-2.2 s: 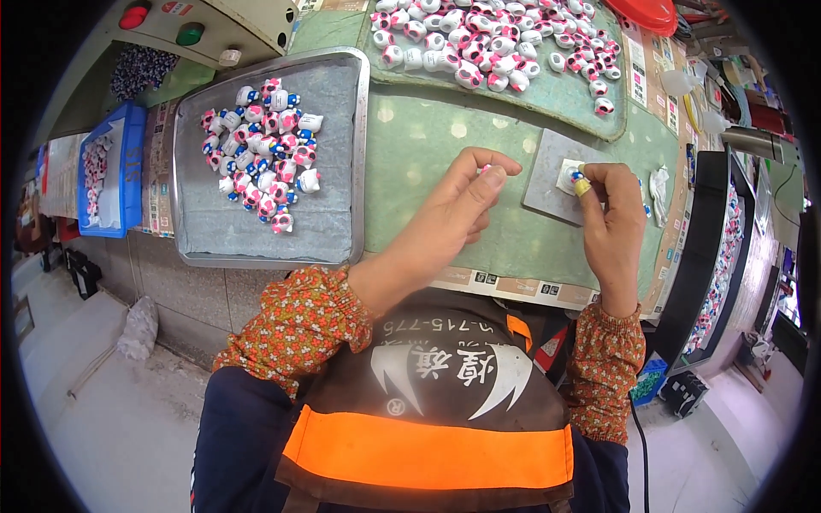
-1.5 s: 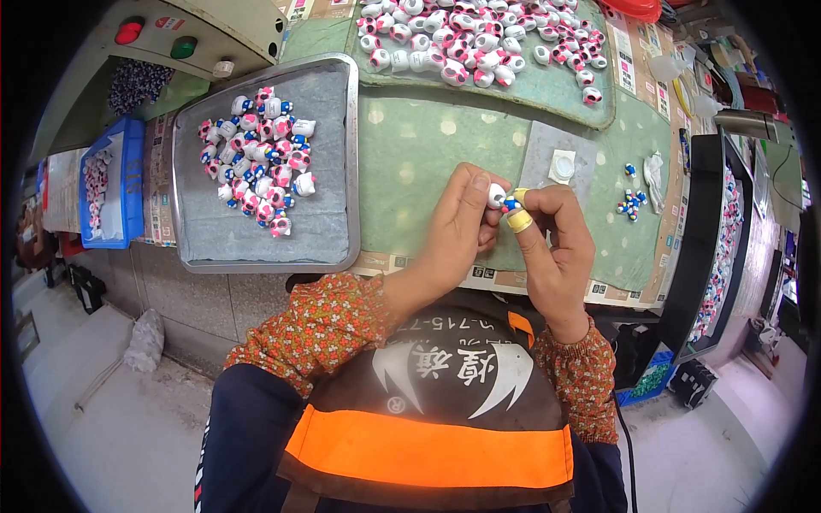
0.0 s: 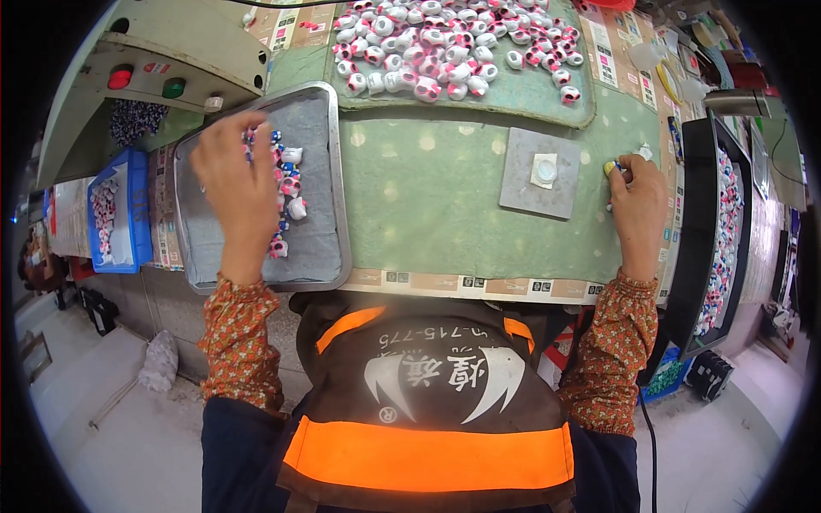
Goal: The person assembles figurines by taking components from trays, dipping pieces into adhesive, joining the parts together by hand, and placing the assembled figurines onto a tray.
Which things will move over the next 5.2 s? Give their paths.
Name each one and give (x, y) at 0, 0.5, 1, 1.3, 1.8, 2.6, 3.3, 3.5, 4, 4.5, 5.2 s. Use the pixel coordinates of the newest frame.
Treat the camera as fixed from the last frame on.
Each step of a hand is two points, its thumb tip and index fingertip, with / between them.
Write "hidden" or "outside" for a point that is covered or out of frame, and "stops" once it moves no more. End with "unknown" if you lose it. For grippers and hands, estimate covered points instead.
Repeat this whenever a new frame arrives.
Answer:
white and pink figurine head: hidden hidden (478, 66) (479, 176) (478, 201) (478, 211) (481, 215) (486, 221) (483, 221) (473, 229) (467, 223)
small blue figurine body: (618, 167) (607, 176) (554, 174) (549, 169) (515, 202) (488, 216) (486, 221) (488, 234) (480, 234) (471, 230) (458, 216)
left hand: (269, 124)/(261, 120) (477, 84)/(482, 74) (479, 71)/(489, 70) (471, 171)/(499, 167) (465, 188)/(497, 185) (461, 195)/(486, 204) (467, 200)/(485, 212) (473, 205)/(492, 214) (463, 212)/(495, 206) (451, 206)/(484, 221) (442, 195)/(473, 219)
right hand: (619, 167)/(625, 160) (611, 187)/(616, 176) (565, 184)/(564, 167) (564, 180)/(558, 164) (523, 212)/(526, 199) (493, 226)/(501, 219) (487, 239)/(495, 225) (495, 245)/(501, 235) (489, 251)/(508, 235) (474, 249)/(492, 225) (489, 243)/(510, 213)

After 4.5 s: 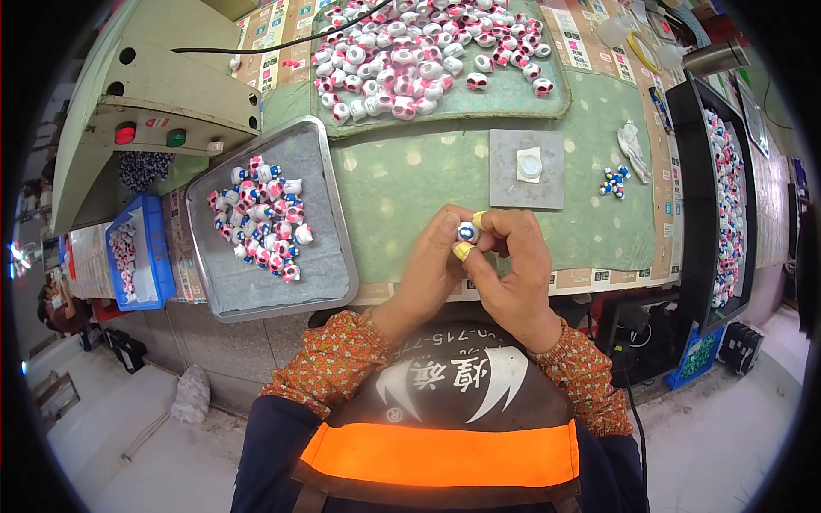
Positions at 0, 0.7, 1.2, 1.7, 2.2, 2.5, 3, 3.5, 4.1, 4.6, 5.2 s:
small blue figurine body: (466, 233) (454, 222) (454, 220) (455, 223) (456, 226) (454, 225) (461, 234) (485, 246) (477, 251) (463, 244) (460, 250)
small white wiping cloth: (631, 150) (631, 150) (628, 135) (461, 228) (518, 238) (547, 244) (590, 215) (597, 230) stops
left hand: (444, 213)/(479, 224) (435, 205)/(468, 223) (437, 202)/(467, 218) (440, 210)/(465, 216) (438, 210)/(457, 217) (437, 209)/(463, 223) (443, 216)/(467, 226) (461, 223)/(480, 225) (457, 228)/(478, 236) (448, 217)/(475, 237) (450, 218)/(481, 236)
right hand: (471, 251)/(483, 225) (486, 244)/(500, 211) (633, 144)/(636, 133) (481, 246)/(478, 223) (471, 271)/(461, 254) (556, 244)/(564, 228) (603, 229)/(598, 205) (490, 258)/(490, 237) (490, 265)/(495, 255) (476, 262)/(482, 244) (480, 267)/(482, 255)

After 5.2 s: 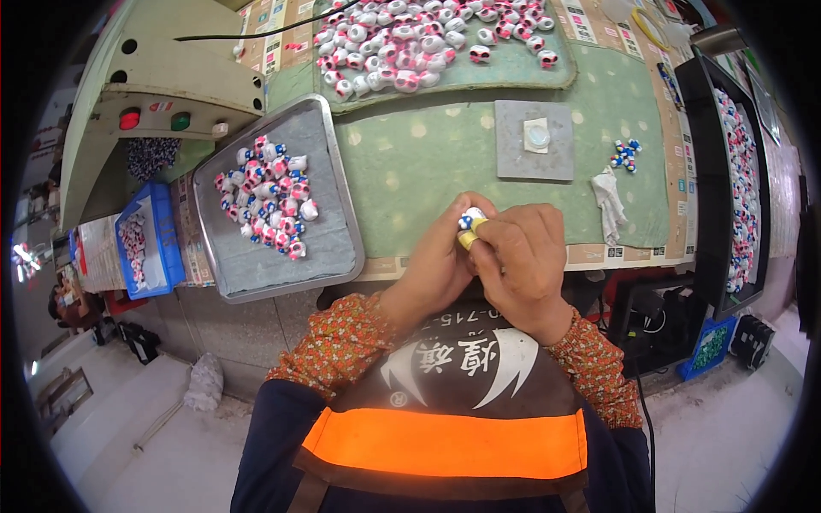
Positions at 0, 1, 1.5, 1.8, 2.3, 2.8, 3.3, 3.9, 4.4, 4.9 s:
white and pink figurine head: (473, 218) (465, 220) (256, 173) hidden hidden hidden hidden hidden hidden hidden
white and pink figurine head: hidden hidden hidden hidden hidden (407, 86) (431, 168) (471, 190) (468, 196) (467, 205)
small blue figurine body: hidden hidden hidden hidden (595, 142) (588, 147) (551, 142) (541, 136) (488, 196) (474, 211)
left hand: (455, 192)/(488, 210) (446, 197)/(473, 217) (257, 172)/(260, 164) (253, 193)/(246, 179) (403, 86)/(388, 78) (413, 91)/(393, 77) (419, 145)/(452, 164) (452, 173)/(492, 179) (445, 183)/(478, 184) (447, 200)/(474, 194)
right hand: (487, 240)/(487, 227) (486, 234)/(492, 219) (632, 172)/(632, 159) (618, 158)/(627, 163) (596, 154)/(601, 142) (595, 155)/(595, 139) (566, 149)/(561, 134) (560, 143)/(551, 128) (496, 204)/(498, 193) (477, 218)/(484, 211)

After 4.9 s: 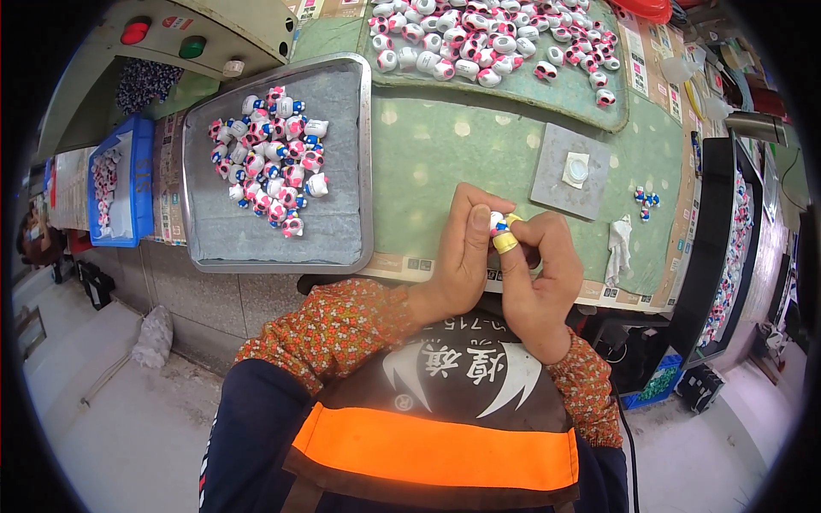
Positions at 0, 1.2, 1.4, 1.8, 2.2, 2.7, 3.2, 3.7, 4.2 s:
white and pink figurine head: hidden hidden hidden (504, 63) (511, 135) (449, 168) (493, 199) (492, 203) (488, 210)
small blue figurine body: hidden (638, 196) (634, 193) (626, 193) (625, 186) (585, 174) (585, 171) (554, 192) (528, 217)
left hand: (481, 212)/(503, 209) (348, 102)/(352, 81) (486, 70)/(480, 59) (503, 72)/(493, 54) (514, 148)/(512, 131) (469, 174)/(475, 165) (489, 202)/(512, 199) (482, 185)/(521, 186) (471, 180)/(511, 216)
right hand: (502, 236)/(512, 232) (636, 200)/(645, 190) (633, 200)/(640, 186) (629, 200)/(631, 187) (630, 195)/(633, 184) (597, 186)/(596, 168) (600, 180)/(596, 165) (565, 199)/(566, 187) (538, 228)/(537, 212)

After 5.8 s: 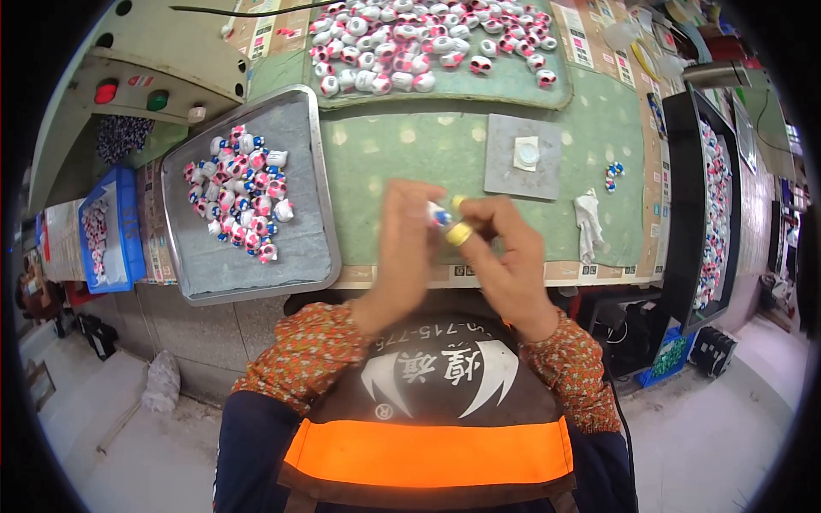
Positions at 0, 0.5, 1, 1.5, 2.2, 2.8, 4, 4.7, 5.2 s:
white and pink figurine head: hidden hidden hidden (433, 79) (418, 169) (444, 191) (451, 212) (432, 208) (223, 167)
small blue figurine body: hidden hidden (601, 171) (583, 170) (586, 165) (537, 154) (463, 216) (440, 213) hidden
left hand: (409, 194)/(432, 198) (224, 173)/(217, 164) (425, 80)/(414, 69) (431, 85)/(412, 73) (408, 150)/(428, 142) (440, 191)/(468, 182) (428, 195)/(461, 207) (413, 190)/(439, 203) (210, 166)/(215, 157)
right hand: (474, 227)/(479, 215) (622, 195)/(626, 191) (601, 179)/(607, 166) (588, 181)/(589, 164) (592, 173)/(593, 161) (553, 159)/(547, 146) (472, 223)/(473, 215) (450, 227)/(452, 214) (622, 184)/(623, 165)

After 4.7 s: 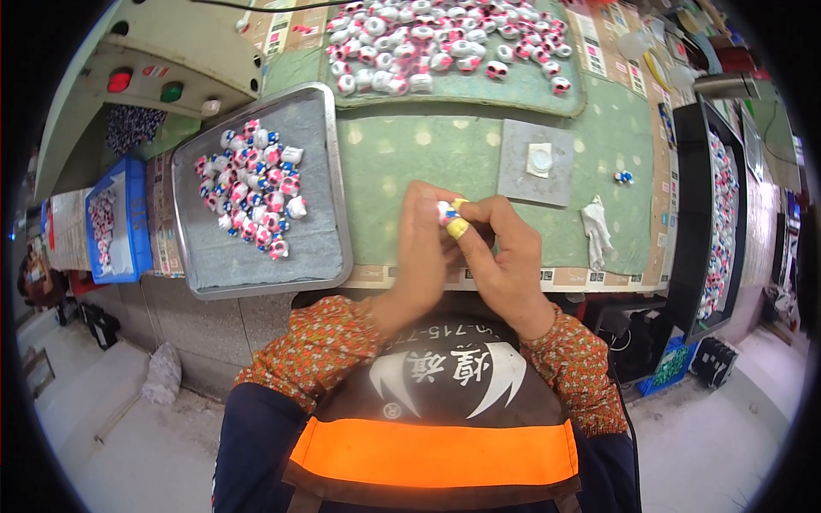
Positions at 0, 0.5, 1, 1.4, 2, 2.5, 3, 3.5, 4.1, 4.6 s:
white and pink figurine head: (444, 210) (235, 163) hidden hidden hidden hidden hidden hidden hidden hidden
white and pink figurine head: hidden hidden hidden hidden (480, 110) (473, 192) (473, 203) (473, 207) (464, 219) (413, 185)
small blue figurine body: (620, 177) (621, 178) (611, 182) (603, 186) (584, 172) (542, 157) (547, 162) (483, 215) (466, 227) (429, 191)
left hand: (425, 192)/(451, 206) (223, 161)/(227, 153) (448, 63)/(447, 60) (456, 73)/(461, 62) (479, 106)/(486, 108) (459, 177)/(487, 182) (456, 183)/(484, 194) (452, 190)/(478, 198) (449, 206)/(470, 209) (393, 168)/(414, 169)
right hand: (461, 230)/(463, 217) (630, 192)/(632, 173) (613, 190)/(614, 171) (607, 197)/(608, 181) (590, 179)/(587, 167) (560, 164)/(554, 152) (560, 173)/(559, 158) (494, 224)/(497, 211) (474, 239)/(479, 231) (530, 208)/(531, 189)

